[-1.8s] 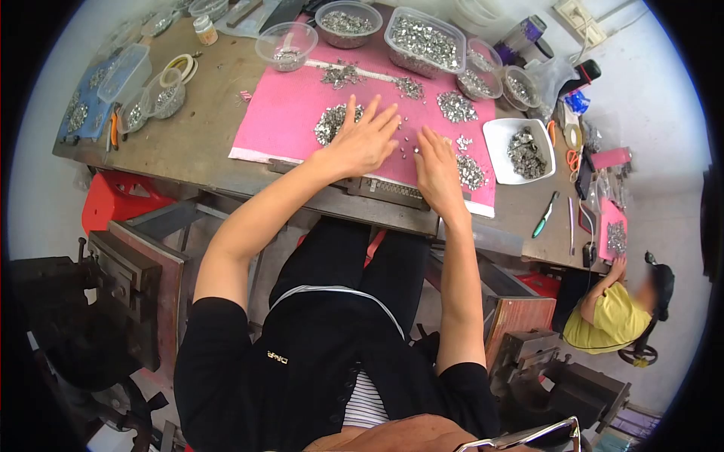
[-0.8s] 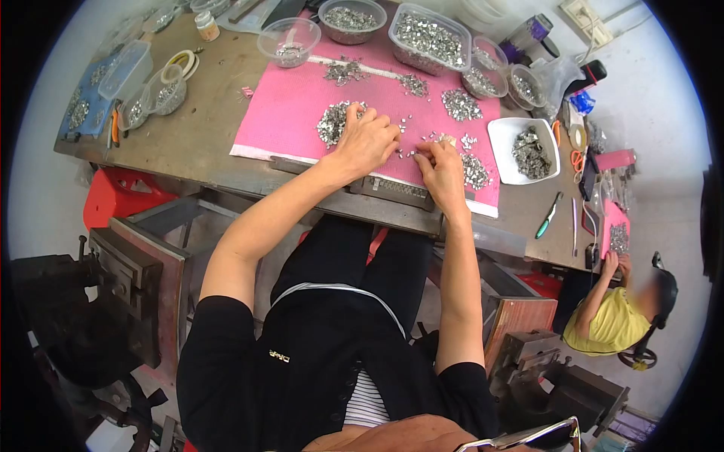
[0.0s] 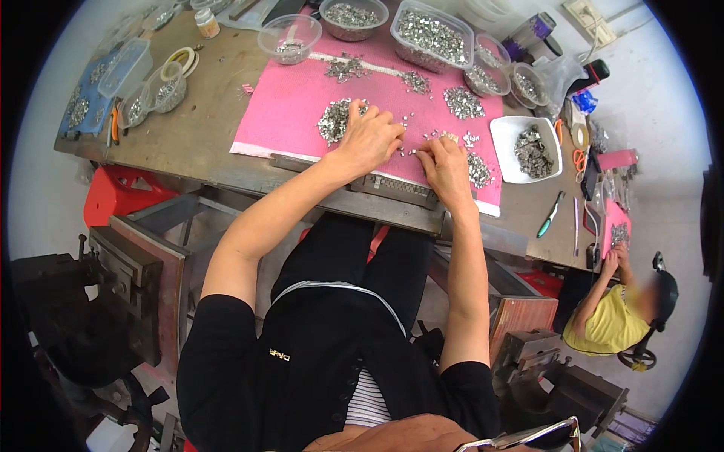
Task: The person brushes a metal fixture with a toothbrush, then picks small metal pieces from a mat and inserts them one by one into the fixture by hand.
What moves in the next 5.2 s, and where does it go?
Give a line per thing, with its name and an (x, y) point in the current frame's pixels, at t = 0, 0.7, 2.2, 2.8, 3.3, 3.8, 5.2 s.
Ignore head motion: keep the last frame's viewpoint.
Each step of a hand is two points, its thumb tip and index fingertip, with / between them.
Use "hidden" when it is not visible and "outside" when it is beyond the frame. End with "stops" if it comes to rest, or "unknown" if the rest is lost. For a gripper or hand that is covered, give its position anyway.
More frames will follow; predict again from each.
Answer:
long slotted metal fixture: (394, 188) (394, 188) (400, 193) (407, 202) (397, 206) (401, 196) (401, 196)
left hand: (398, 141)/(395, 138) (398, 139)/(396, 136) (290, 186)/(285, 159) (409, 201)/(417, 185) (396, 202)/(413, 187) (393, 205)/(414, 188) (397, 202)/(414, 174)
right hand: (419, 154)/(424, 151) (421, 154)/(425, 151) (454, 192)/(466, 184) (448, 205)/(446, 202) (469, 172)/(470, 163) (464, 117)/(469, 120) (423, 174)/(423, 169)

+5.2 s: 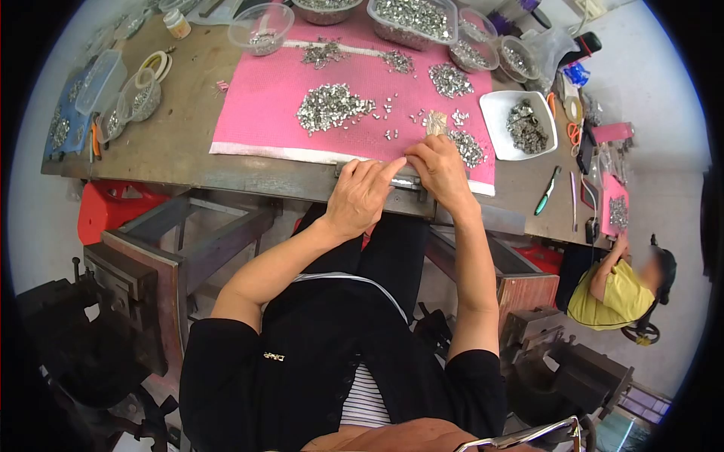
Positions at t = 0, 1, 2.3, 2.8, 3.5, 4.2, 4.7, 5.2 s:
left hand: (386, 188)/(401, 159) (387, 187)/(401, 158) (391, 82)/(393, 77) (390, 72)/(388, 69) (393, 169)/(392, 164) (400, 180)/(400, 177) (403, 181)/(403, 177) (421, 167)/(412, 166)
right hand: (411, 157)/(411, 152) (420, 183)/(424, 180) (427, 87)/(426, 82) (415, 84)/(417, 83) (415, 184)/(420, 182) (415, 185)/(418, 181) (431, 179)/(432, 175) (426, 84)/(426, 80)

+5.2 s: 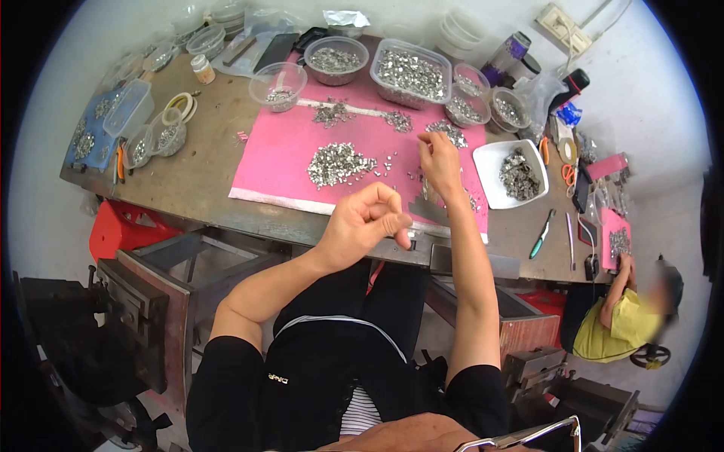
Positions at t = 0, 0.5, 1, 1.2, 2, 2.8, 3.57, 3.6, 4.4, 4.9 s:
left hand: (408, 219)/(401, 218) (362, 178)/(369, 190) (399, 237)/(397, 264) (375, 308)/(417, 344) (369, 199)/(374, 226) (410, 288)/(395, 321) (232, 370)/(252, 404) (225, 372)/(249, 405) (200, 408)/(253, 417) (204, 396)/(246, 419)
right hand: (422, 143)/(422, 138) (412, 126)/(415, 126) (408, 154)/(411, 153) (413, 163)/(414, 154) (436, 227)/(437, 219) (479, 237)/(457, 228) (468, 232)/(449, 229) stops

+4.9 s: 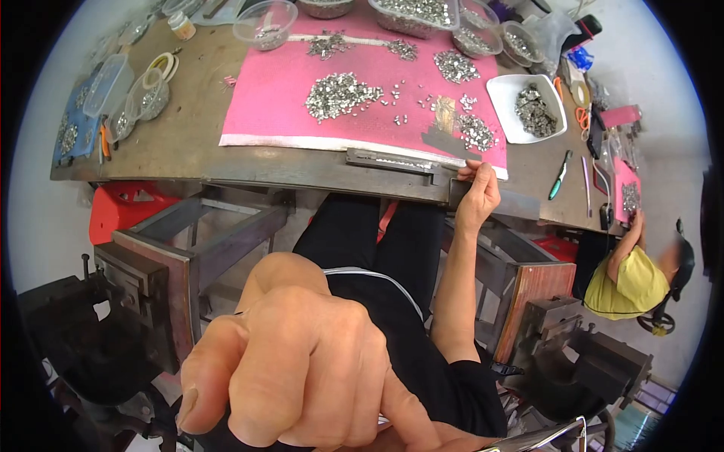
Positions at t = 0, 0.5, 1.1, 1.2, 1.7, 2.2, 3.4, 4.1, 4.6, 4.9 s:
left hand: (168, 412)/(244, 425) (168, 420)/(254, 427) (171, 440)/(249, 437) (175, 441)/(253, 437) outside/(266, 445) (345, 128)/(353, 170) (236, 179)/(242, 161) (211, 207)/(222, 182) (234, 206)/(244, 199) (251, 198)/(258, 203)

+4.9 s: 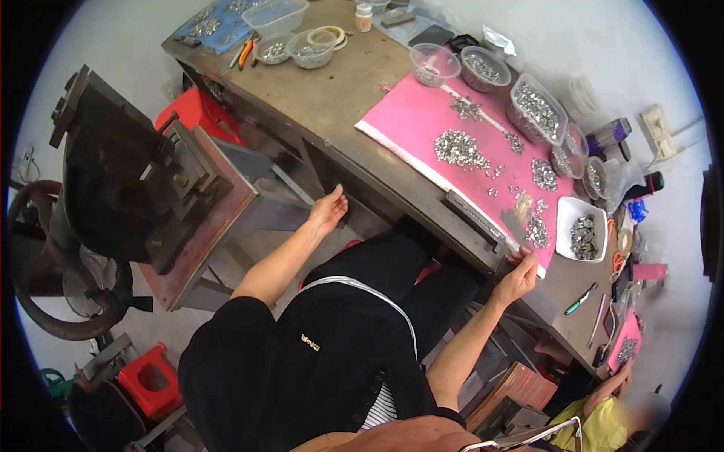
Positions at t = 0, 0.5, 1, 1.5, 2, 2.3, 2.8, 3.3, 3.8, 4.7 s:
left hand: (339, 185)/(341, 193) (336, 181)/(348, 189) (346, 185)/(349, 185) (362, 183)/(364, 182) (372, 170)/(378, 171) (371, 177)/(375, 176) (378, 190)/(384, 192) (391, 197)/(392, 197) (386, 195)/(391, 197) (392, 192)/(394, 193)
right hand: (534, 255)/(520, 249) (532, 254)/(519, 249) (529, 253)/(518, 250) (492, 236)/(507, 232) (523, 187)/(525, 184) (516, 175)/(517, 174) (508, 218)/(509, 216) (493, 229)/(496, 227) (490, 229)/(492, 223) (518, 211)/(519, 206)

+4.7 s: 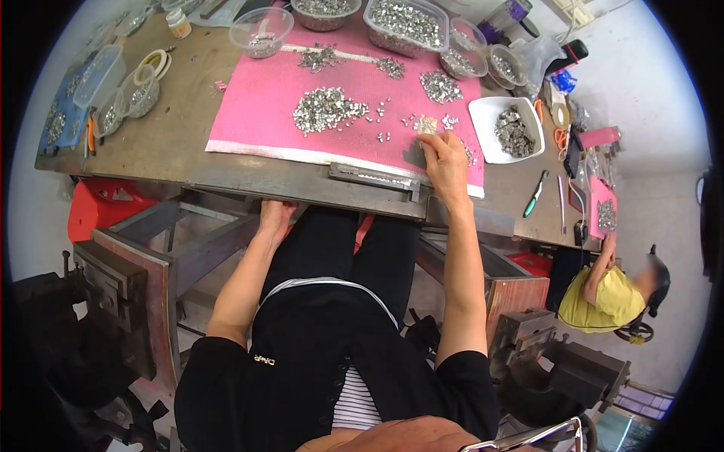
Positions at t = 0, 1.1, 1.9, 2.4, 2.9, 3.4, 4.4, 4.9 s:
left hand: (283, 183)/(286, 182) (285, 186)/(288, 183) (247, 201)/(264, 203) (259, 203)/(265, 204) (269, 179)/(277, 177) (263, 179)/(268, 175) (260, 174)/(266, 169) (265, 176)/(274, 170)
right hand: (423, 144)/(421, 138) (414, 122)/(417, 122) (411, 122)/(413, 118) (418, 127)/(421, 125) (412, 183)/(415, 180) (408, 183)/(412, 180) (425, 147)/(425, 140) (426, 142)/(429, 141)

